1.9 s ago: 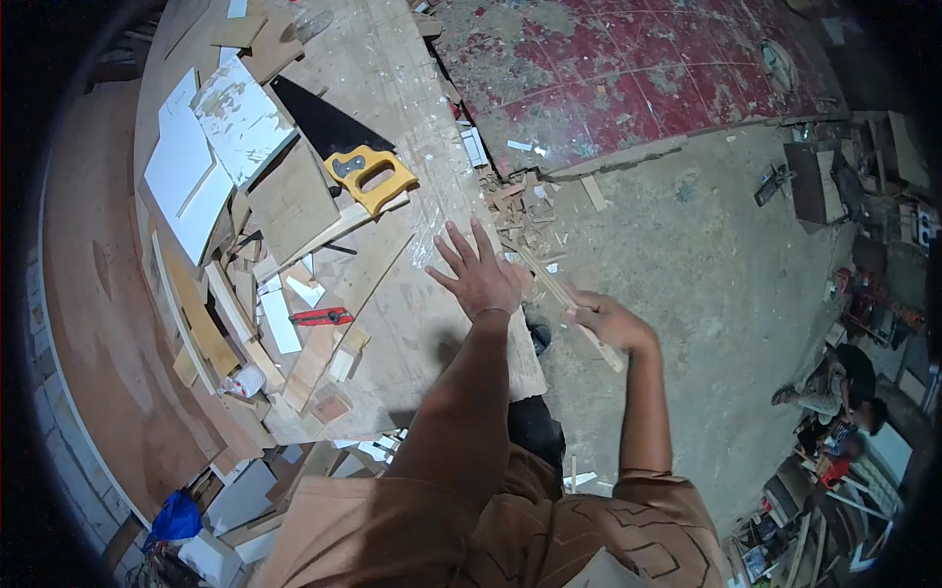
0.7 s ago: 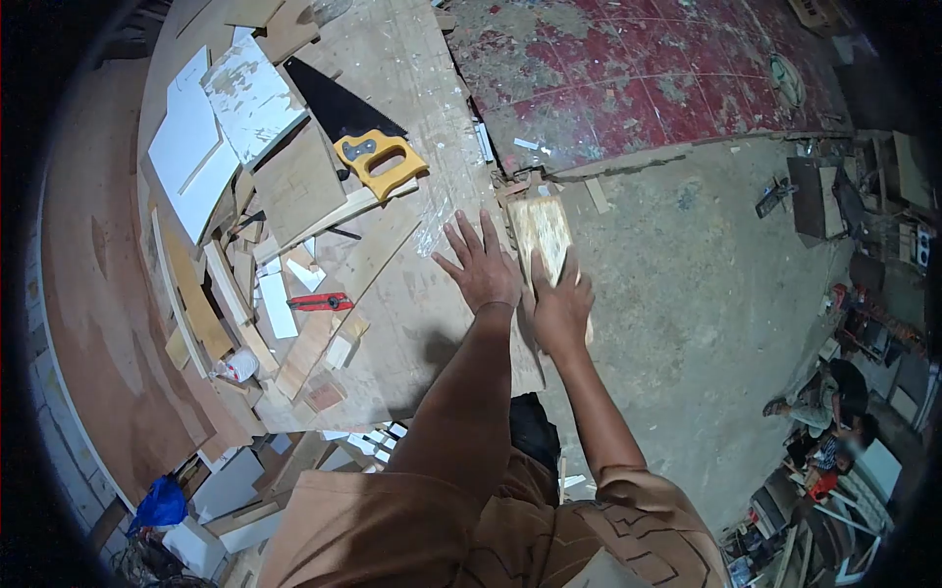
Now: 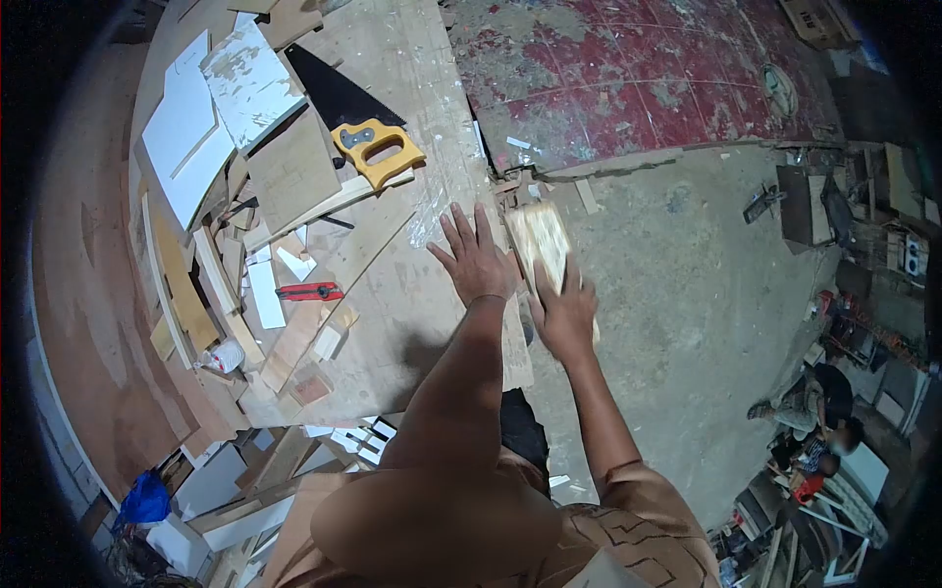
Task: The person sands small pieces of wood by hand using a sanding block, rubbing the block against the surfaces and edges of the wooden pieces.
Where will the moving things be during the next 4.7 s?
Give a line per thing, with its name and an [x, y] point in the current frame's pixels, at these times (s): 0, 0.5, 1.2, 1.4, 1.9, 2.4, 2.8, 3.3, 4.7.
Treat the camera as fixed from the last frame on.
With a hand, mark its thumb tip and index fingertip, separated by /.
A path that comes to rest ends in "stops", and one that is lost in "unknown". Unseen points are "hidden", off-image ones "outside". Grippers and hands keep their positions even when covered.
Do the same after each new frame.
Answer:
long wooden sanding block: [548, 268] [548, 286] [536, 227] [537, 243] [566, 220] [550, 215] [539, 240] [528, 241] [539, 252]
right hand: [533, 299]/[539, 262] [533, 318]/[540, 281] [549, 227]/[547, 218] [537, 255]/[546, 218] [565, 217]/[574, 197] [560, 216]/[569, 195] [543, 251]/[553, 221] [528, 249]/[525, 223] [542, 254]/[535, 242]

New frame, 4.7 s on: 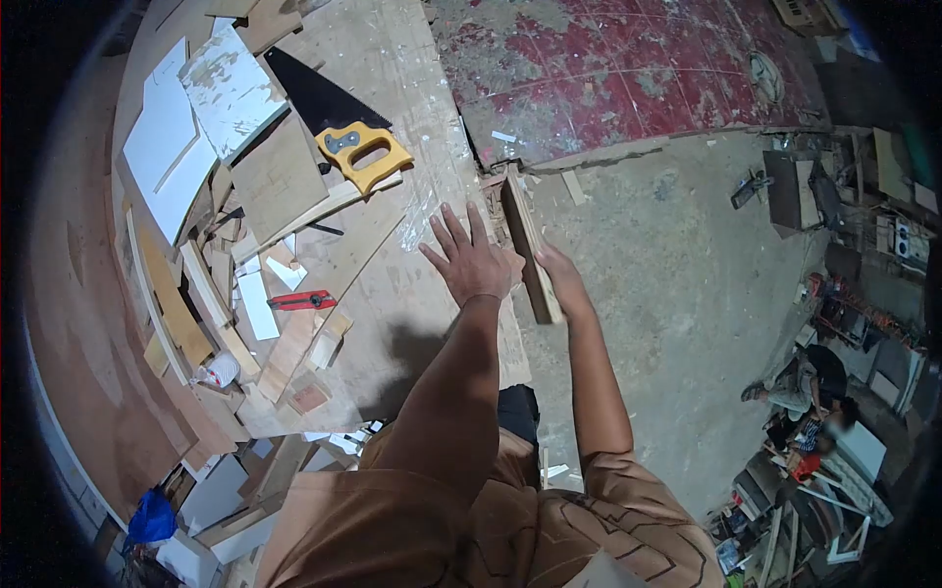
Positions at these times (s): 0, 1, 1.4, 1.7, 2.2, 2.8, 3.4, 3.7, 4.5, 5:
long wooden sanding block: [531, 250] [560, 301] [537, 258] [536, 268] [549, 219] [619, 257] [627, 317] [623, 309] [570, 298] [537, 263]
small plywood piece: [512, 265] [507, 262] [510, 261] [510, 262] [511, 263] [512, 264] [514, 303] [505, 303] [508, 289] [503, 286]
right hand: [535, 253]/[527, 240] [565, 309]/[557, 281] [506, 247]/[513, 245] [552, 274]/[546, 253] [559, 216]/[551, 207] [629, 261]/[638, 240] [635, 325]/[640, 307] [631, 318]/[636, 297] [568, 307]/[582, 279] [517, 277]/[537, 249]

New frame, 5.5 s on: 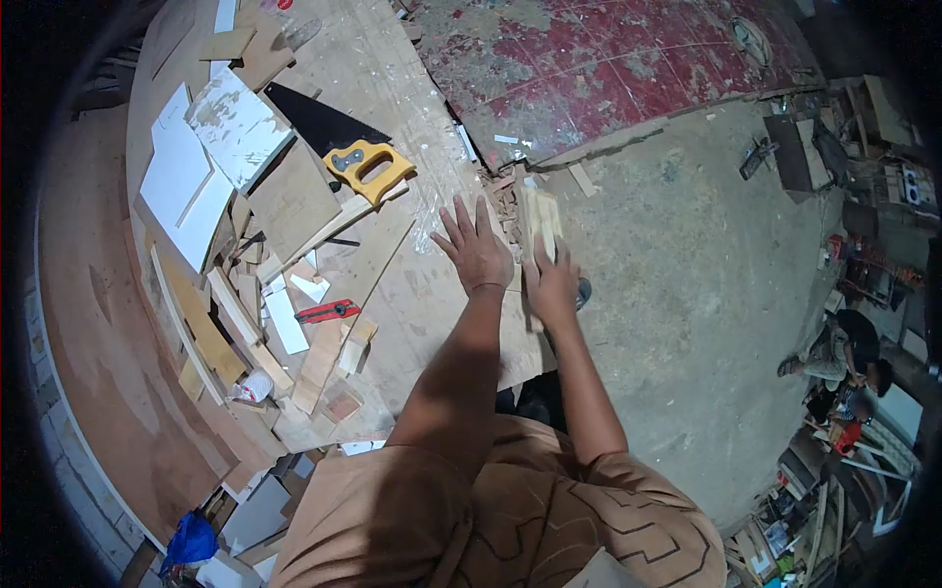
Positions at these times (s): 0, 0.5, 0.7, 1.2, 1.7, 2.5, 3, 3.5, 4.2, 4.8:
long wooden sanding block: [542, 244] [564, 308] [553, 289] [605, 321] [680, 327] [522, 273] [490, 368] [529, 205] [535, 236] [557, 258]
small plywood piece: [516, 276] [520, 278] [520, 277] [520, 277] [516, 274] [439, 339] [394, 434] [391, 422] [402, 386] [378, 393]
right hand: [527, 264]/[541, 234] [567, 308]/[560, 289] [543, 275]/[544, 274] [613, 318]/[601, 305] [688, 324]/[680, 298] [535, 275]/[523, 238] [502, 374]/[479, 359] [527, 218]/[545, 195] [536, 249]/[553, 221] [556, 261]/[579, 241]

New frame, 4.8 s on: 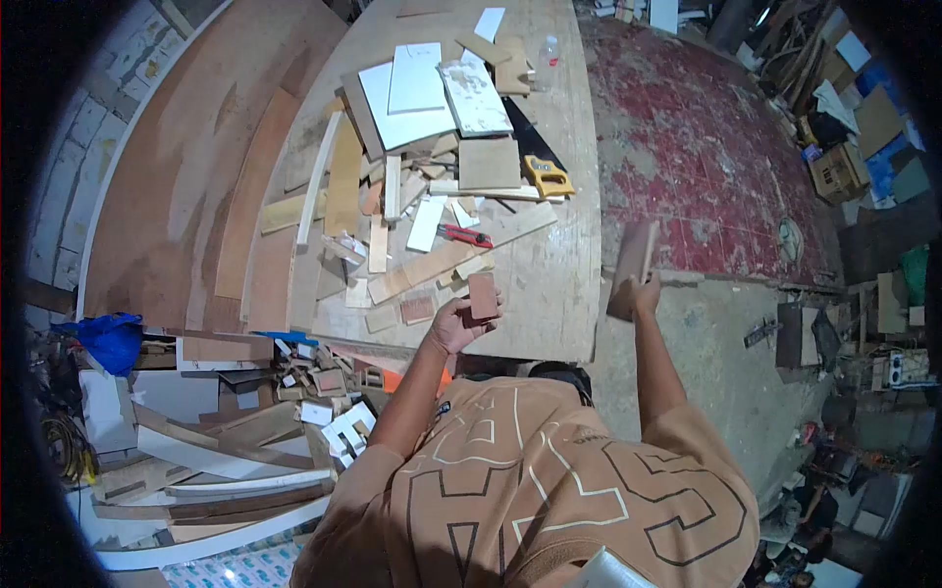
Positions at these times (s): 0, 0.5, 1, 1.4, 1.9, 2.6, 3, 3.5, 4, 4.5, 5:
long wooden sanding block: [633, 270] [543, 300] [539, 304] [538, 303] [538, 303] [538, 303] [538, 303] [541, 300] [558, 301] [570, 298] [573, 296]
small plywood piece: [481, 295] [489, 287] [434, 333] [419, 310] stops
small plywood piece: [381, 318] [381, 318] [381, 318] [381, 318] [380, 307] [393, 291] [417, 301] [492, 327] [502, 314] [500, 313] [523, 295]
left hand: [466, 299]/[492, 289] [473, 284]/[495, 277] [443, 344]/[435, 330] [373, 326]/[367, 302] [392, 323]/[382, 293] [399, 305]/[398, 296] [402, 305]/[417, 296] [488, 330]/[499, 321] [494, 329]/[501, 301] [492, 330]/[493, 302] [516, 309]/[515, 283]
right hand: [631, 273]/[646, 270] [553, 320]/[562, 302] [545, 323]/[547, 302] [541, 311]/[538, 289] [555, 313]/[554, 292] [533, 313]/[533, 291] [505, 310]/[504, 287] [524, 326]/[556, 289] [547, 338]/[579, 294] [547, 361]/[543, 302] [562, 319]/[571, 272]

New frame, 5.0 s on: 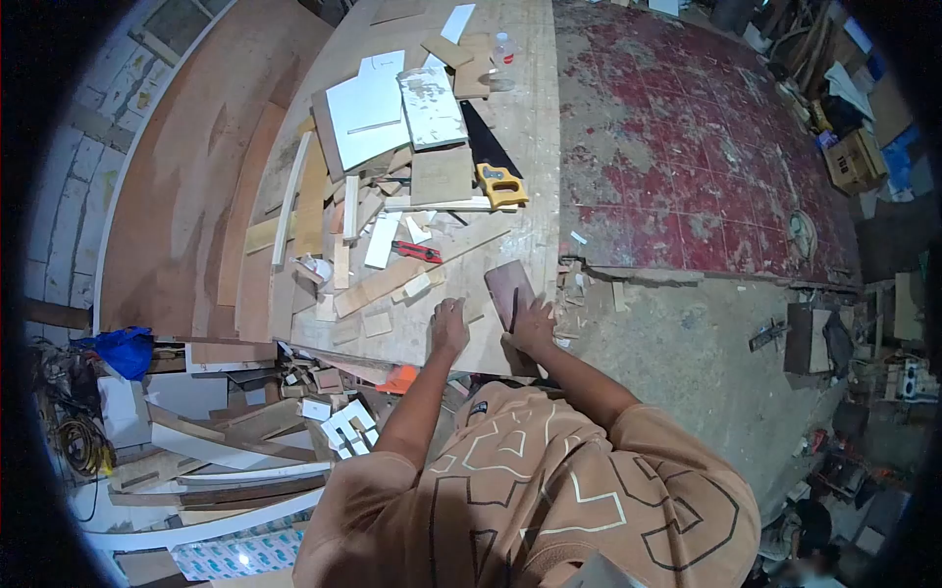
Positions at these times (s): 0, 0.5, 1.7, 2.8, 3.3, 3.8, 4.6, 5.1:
long wooden sanding block: [517, 313] [544, 319] [586, 349] [592, 346] [590, 338] [588, 351] [580, 338] [589, 334]
small plywood piece: [469, 310] [499, 311] [545, 297] [557, 296] [557, 295] [560, 301] [558, 299] [562, 294]
left hand: [463, 325]/[461, 298] [484, 324]/[489, 304] [532, 304]/[541, 287] [545, 307]/[555, 283] [556, 279]/[550, 250] [557, 272]/[546, 244] [553, 270]/[551, 249] [561, 289]/[566, 268]
right hand: [508, 335]/[517, 286] [539, 339]/[576, 291] [589, 360]/[596, 340] [595, 350]/[599, 338] [593, 341]/[595, 331] [589, 349]/[590, 341] [579, 335]/[576, 329] [585, 331]/[596, 320]

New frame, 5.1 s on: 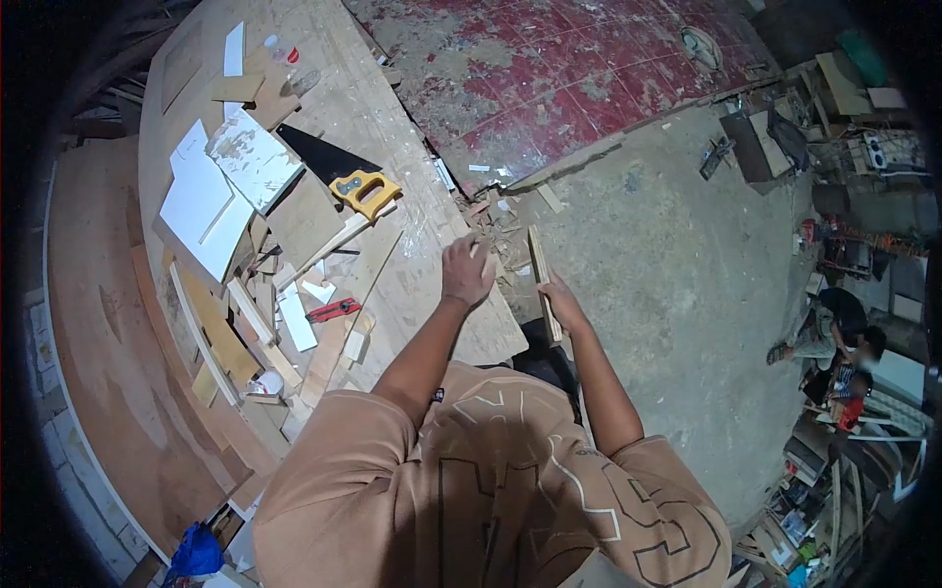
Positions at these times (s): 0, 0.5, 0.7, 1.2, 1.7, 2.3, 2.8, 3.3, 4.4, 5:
long wooden sanding block: [545, 285] [545, 291] [538, 293] [514, 297] [465, 302] stops
small plywood piece: [493, 266] [485, 272] [485, 277] [453, 290] [433, 307] [465, 303] [473, 296] [458, 289] [490, 323] [478, 305]
left hand: [489, 262]/[482, 236] [486, 282]/[477, 258] [488, 295]/[477, 266] [464, 299]/[449, 275] [422, 307]/[436, 291] [455, 303]/[458, 299] [441, 287]/[440, 279] [450, 314]/[446, 257] [455, 244]/[429, 222] [441, 249]/[439, 222]
right hand: [538, 287]/[543, 264] [544, 296]/[542, 279] [542, 303]/[541, 284] [524, 312]/[521, 289] [480, 290]/[490, 270] [470, 298]/[469, 293] [471, 301]/[475, 279] [463, 306]/[463, 284] [491, 342]/[490, 320] [479, 322]/[479, 302]

